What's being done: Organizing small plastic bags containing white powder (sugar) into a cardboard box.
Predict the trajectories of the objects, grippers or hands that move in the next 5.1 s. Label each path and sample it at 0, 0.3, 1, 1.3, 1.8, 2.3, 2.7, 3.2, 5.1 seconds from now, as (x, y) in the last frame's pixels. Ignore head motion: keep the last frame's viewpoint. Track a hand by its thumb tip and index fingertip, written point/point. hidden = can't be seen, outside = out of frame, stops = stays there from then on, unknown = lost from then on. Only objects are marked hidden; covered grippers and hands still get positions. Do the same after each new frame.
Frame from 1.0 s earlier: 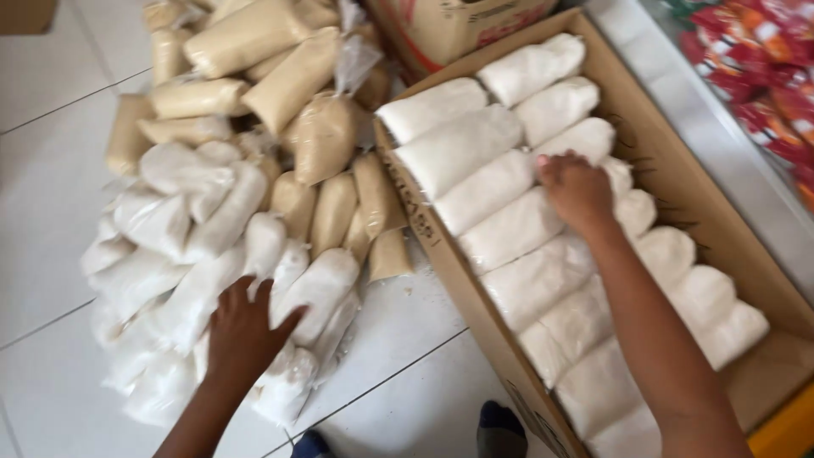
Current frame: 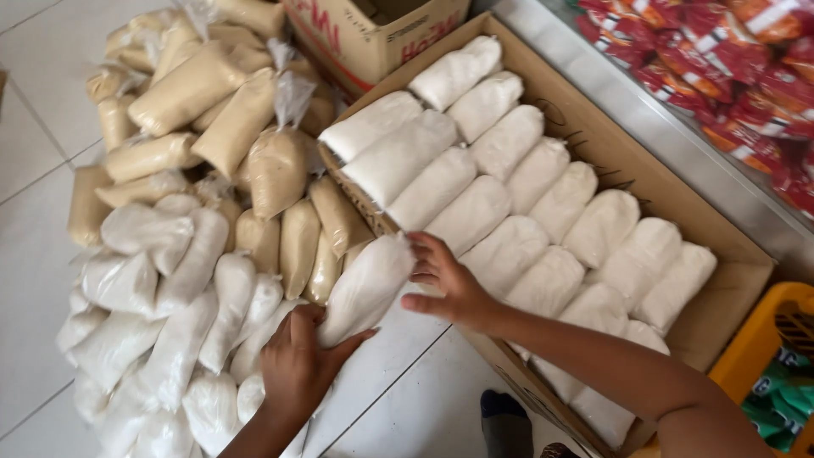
small bag of white sugar: (366, 288) (558, 155) (537, 183) (531, 175) (550, 167) stops
small bag of white sugar: (277, 399) (277, 399) (277, 399) (277, 399) (281, 422) (517, 183) (572, 200) (568, 204) (584, 197)
left hand: (370, 334)/(322, 314) (530, 200)/(484, 171) (299, 338)/(278, 302) (272, 439)/(276, 378) (316, 388)/(304, 350) (307, 311)/(314, 287) (314, 315)/(318, 302) (265, 318)/(262, 300) (376, 335)/(344, 289)
right hand: (405, 301)/(409, 242) (599, 156)/(593, 126) (527, 181)/(552, 159) (531, 175)/(566, 142) (380, 354)/(367, 318) (509, 193)/(520, 177) (596, 192)/(611, 196) (552, 179)/(588, 163) (495, 209)/(503, 179)

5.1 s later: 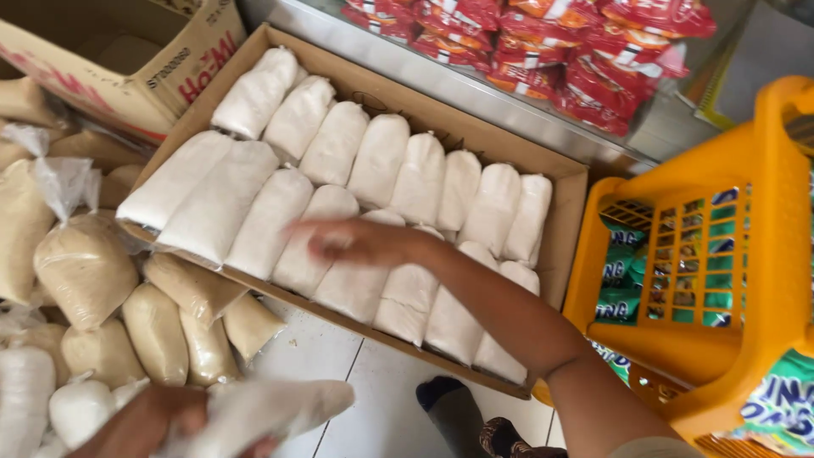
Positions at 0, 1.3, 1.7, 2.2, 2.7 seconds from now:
small bag of white sugar: (265, 413) (463, 188) stops
small bag of white sugar: (200, 439) (200, 439) (212, 428) (195, 373) (507, 186)
left hand: (235, 408)/(180, 378) (258, 411)/(207, 392) (245, 418)/(242, 403) (247, 425)/(208, 426) (242, 388)/(236, 383)
right hand: (336, 221)/(341, 185) (439, 165)/(456, 136) (368, 201)/(362, 177) (272, 370)/(266, 302) (519, 152)/(531, 168)

